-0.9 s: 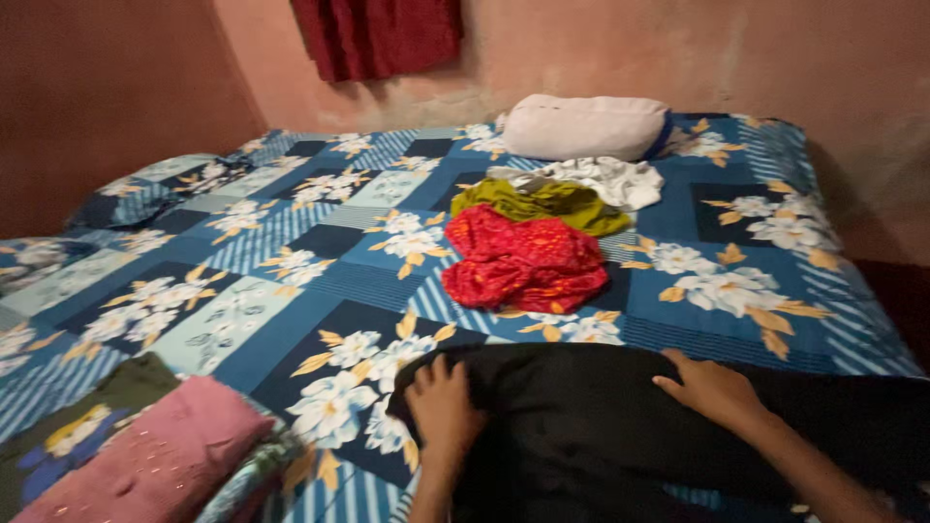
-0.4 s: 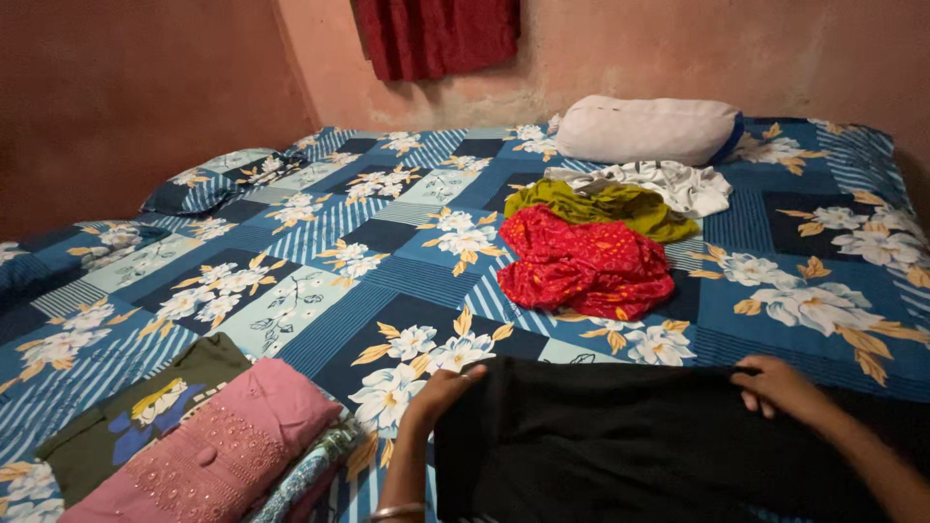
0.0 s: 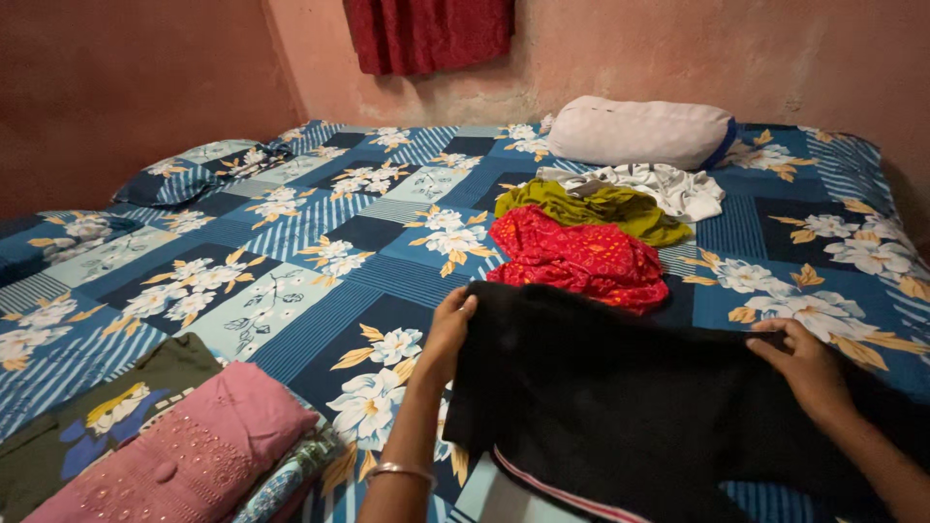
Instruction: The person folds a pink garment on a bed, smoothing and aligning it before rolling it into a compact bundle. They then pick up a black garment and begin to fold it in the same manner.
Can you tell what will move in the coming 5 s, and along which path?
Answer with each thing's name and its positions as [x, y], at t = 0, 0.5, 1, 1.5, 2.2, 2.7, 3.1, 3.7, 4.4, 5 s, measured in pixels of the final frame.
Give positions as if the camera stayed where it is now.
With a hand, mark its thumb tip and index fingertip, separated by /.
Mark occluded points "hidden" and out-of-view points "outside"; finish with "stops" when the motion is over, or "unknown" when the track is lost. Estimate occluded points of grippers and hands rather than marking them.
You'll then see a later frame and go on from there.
black pants with red and white side stripes: [676, 429] [697, 438] [697, 419] [684, 413] [684, 440] [673, 454] [678, 455] [668, 442] [703, 454] [663, 456]
left hand: [475, 298]/[483, 292] [534, 332]/[502, 348] [520, 266]/[507, 256] [506, 352]/[475, 342] [389, 424]/[391, 407] outside/[596, 517] outside outside outside outside
right hand: [753, 343]/[758, 332] [766, 360]/[783, 348] [763, 330]/[763, 335] [730, 366]/[748, 351] outside/[721, 520] outside outside outside outside outside

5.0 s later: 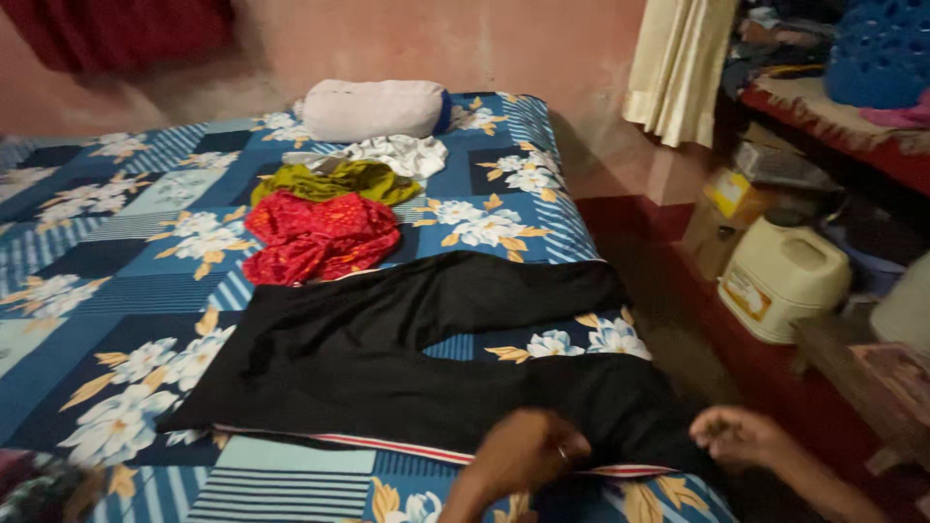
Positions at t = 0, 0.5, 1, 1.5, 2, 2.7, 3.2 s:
black pants with red and white side stripes: [400, 356] [412, 357] [421, 345] [457, 358] [423, 363] [416, 364] [430, 343]
left hand: [567, 454]/[576, 440] [452, 326]/[451, 325] [539, 414]/[520, 365] [338, 438]/[322, 402] [201, 466]/[190, 441] [347, 396]/[322, 376] [380, 358]/[358, 341]
right hand: [709, 452]/[696, 426] [672, 343]/[673, 347] [598, 399]/[612, 351] [530, 455]/[506, 414] [447, 488]/[423, 447] [470, 360]/[463, 340] [514, 307]/[512, 308]

